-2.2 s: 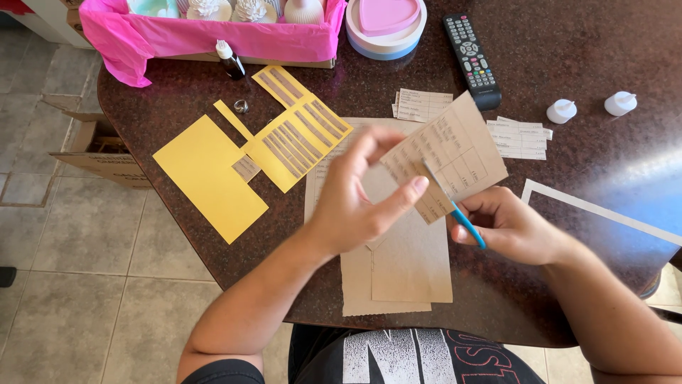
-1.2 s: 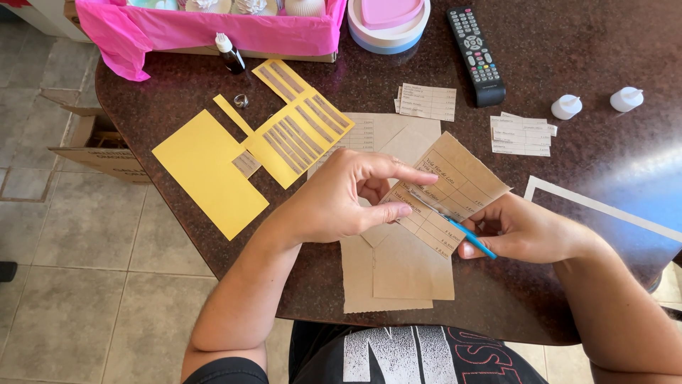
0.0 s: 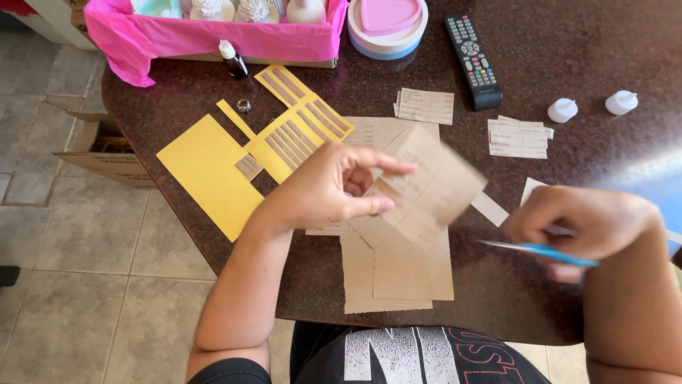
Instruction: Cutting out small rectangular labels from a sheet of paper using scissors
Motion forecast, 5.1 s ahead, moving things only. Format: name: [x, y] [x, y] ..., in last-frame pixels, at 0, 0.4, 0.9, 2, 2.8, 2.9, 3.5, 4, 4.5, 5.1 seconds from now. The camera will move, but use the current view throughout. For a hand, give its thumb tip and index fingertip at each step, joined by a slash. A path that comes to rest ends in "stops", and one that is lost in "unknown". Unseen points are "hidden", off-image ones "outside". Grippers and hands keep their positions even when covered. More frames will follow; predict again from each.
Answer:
blue-handled scissors: [538, 251] [485, 164] [442, 214] [442, 217] [439, 220] [438, 219] [438, 217] [438, 215] [436, 230] [458, 173]
wide printed brown paper label: [437, 181] [406, 234] [399, 241] stops
narrow printed brown paper label: [405, 213] [370, 251] [409, 247] [385, 182] [389, 188] [389, 189] [388, 190] [385, 191] [366, 179] [432, 208]
left hand: [393, 213]/[417, 176] [375, 242]/[378, 198] [426, 261]/[412, 207] [416, 168]/[422, 170] [428, 170]/[429, 179] [428, 169]/[429, 178] [427, 173]/[429, 178] [428, 171]/[429, 177] [408, 159]/[415, 168] [417, 225]/[412, 226]
right hand: [533, 270]/[555, 252] [463, 198]/[468, 196] [413, 232]/[433, 219] [431, 241]/[420, 234] [428, 242]/[424, 237] [429, 242]/[425, 238] [430, 239]/[433, 247] [426, 234]/[439, 247] [434, 251]/[427, 275] [456, 194]/[463, 170]

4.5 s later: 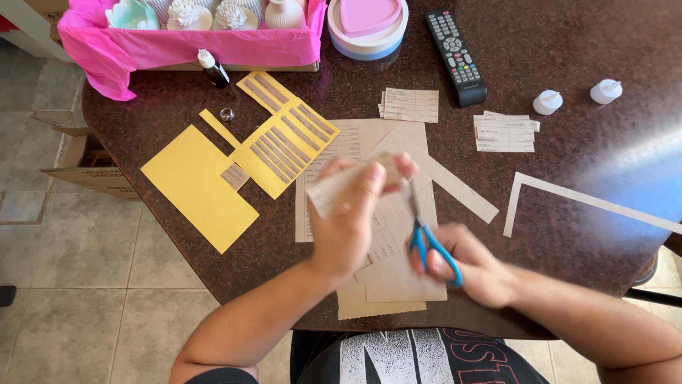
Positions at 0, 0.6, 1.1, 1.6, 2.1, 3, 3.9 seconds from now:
blue-handled scissors: [422, 233] [443, 173] [395, 114] [418, 74] [470, 241] [472, 262] [472, 262]
wide printed brown paper label: [382, 241] [382, 241] [382, 241] [382, 241] [382, 241] [380, 245] [411, 151]
narrow printed brown paper label: [350, 185] [419, 208] [372, 148] [412, 98] stops
left hand: [387, 164]/[396, 172] [405, 226]/[400, 228] [368, 159]/[349, 175] [318, 113]/[311, 113] [326, 121]/[323, 127] [344, 138]/[343, 138] [415, 164]/[408, 159]
right hand: [420, 254]/[416, 277] [442, 194]/[448, 170] [396, 132]/[404, 118] [423, 88]/[442, 77] [470, 268]/[502, 264] [391, 235]/[383, 214] [440, 169]/[447, 152]

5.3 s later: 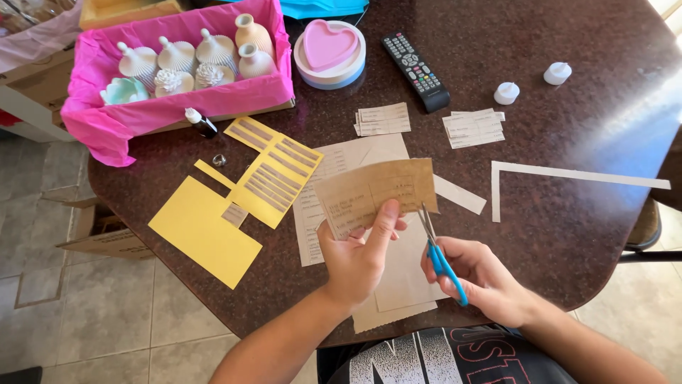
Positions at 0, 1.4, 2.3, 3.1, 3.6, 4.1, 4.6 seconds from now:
blue-handled scissors: [437, 254] [432, 249] [436, 243] [432, 273] [445, 253] [440, 249] [441, 249]
wide printed brown paper label: [376, 196] [384, 206] [392, 209] [381, 185] [389, 187] stops
left hand: [394, 207]/[396, 208] [405, 222]/[397, 214] [413, 228]/[411, 223] [388, 203]/[382, 190] [405, 207]/[404, 212] stops
right hand: [442, 283]/[435, 284] [432, 275]/[434, 281] [432, 270]/[432, 276] [437, 296]/[445, 299] [447, 279]/[447, 281] [440, 275]/[439, 272] [442, 276]/[436, 270]

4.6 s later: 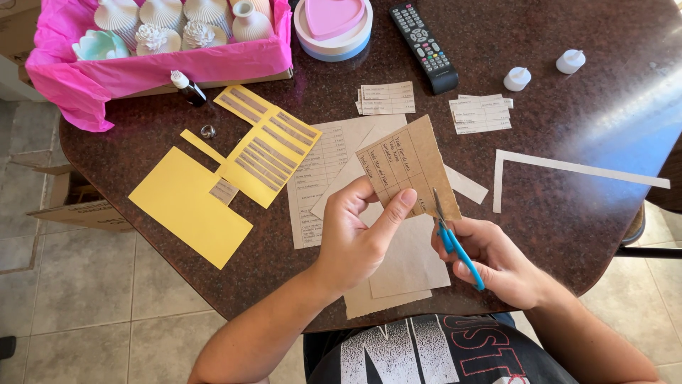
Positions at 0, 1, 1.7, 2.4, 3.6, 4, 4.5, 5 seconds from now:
blue-handled scissors: [450, 238] [449, 236] [448, 235] [440, 248] [445, 243] [444, 238] [447, 237] [453, 202]
wide printed brown paper label: [408, 172] [408, 174] [412, 180] [398, 196] [408, 209] [410, 214] [413, 223] [393, 196]
short brown paper offcut strip: hidden hidden hidden hidden hidden hidden [444, 199] [438, 177]
left hand: [419, 191]/[418, 195] [417, 193]/[418, 198] [417, 203]/[413, 211] [402, 194]/[401, 206] [417, 204]/[412, 220] [420, 209]/[414, 225] [428, 215]/[425, 231] [404, 196]/[397, 202]
right hand: [448, 266]/[438, 258] [445, 266]/[446, 269] [440, 260]/[447, 267] [434, 275]/[443, 280] [433, 266]/[438, 270] [433, 264]/[438, 268] [431, 259]/[436, 261] [473, 204]/[453, 241]

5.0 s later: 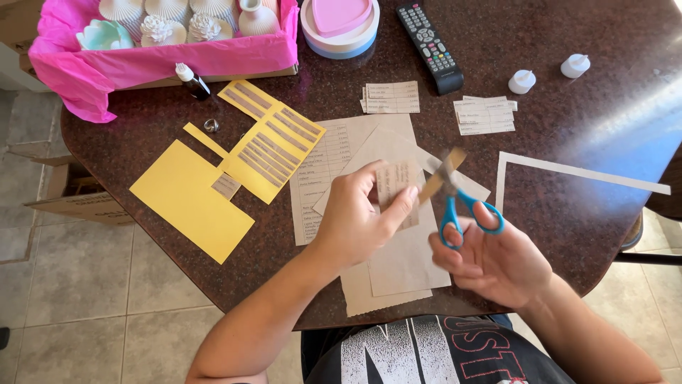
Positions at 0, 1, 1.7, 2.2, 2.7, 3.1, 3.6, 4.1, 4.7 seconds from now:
blue-handled scissors: [456, 201] [423, 211] [419, 208] [419, 207] [417, 207] [416, 206] [419, 207] [422, 203] [440, 183]
wide printed brown paper label: [397, 193] [367, 170] [362, 174] [363, 175] [360, 174] [360, 174] [363, 176] [371, 182] [373, 168]
short brown paper offcut strip: [442, 175] [425, 182] stops
left hand: [409, 193]/[401, 199] [389, 164]/[387, 154] [383, 169]/[392, 151] [385, 170]/[387, 149] [384, 169]/[391, 153] [383, 168]/[394, 153] [387, 171]/[402, 163] [396, 174]/[415, 169] [395, 172]/[386, 171]
right hand: [476, 203]/[456, 239] [420, 238]/[408, 224] [422, 236]/[415, 232] [424, 235]/[416, 233] [420, 234]/[419, 237] [416, 232]/[422, 240] [416, 232]/[424, 238] [418, 228]/[425, 236] [450, 203]/[426, 228]

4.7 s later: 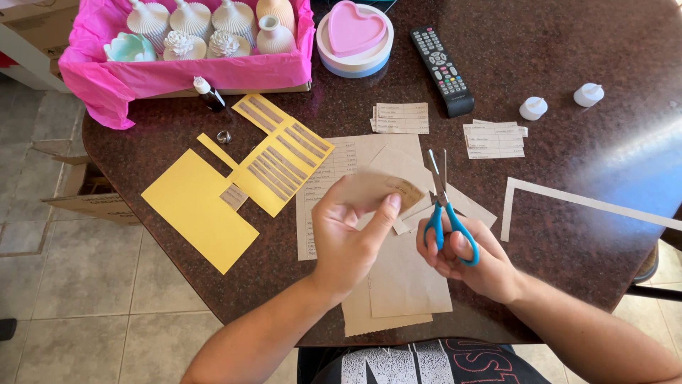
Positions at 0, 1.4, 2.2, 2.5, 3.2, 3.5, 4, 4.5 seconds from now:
blue-handled scissors: [444, 210] [426, 241] [427, 240] stops
wide printed brown paper label: [378, 193] [378, 175] [379, 177] [379, 176] [374, 174] [373, 173] [372, 172] [377, 179]
right hand: [454, 233]/[429, 254] [420, 272]/[417, 257] [421, 269]/[417, 255] [420, 268]/[417, 256] [419, 265]/[418, 264] [419, 264]/[422, 268] [416, 259]/[427, 269] [417, 265]/[423, 268]

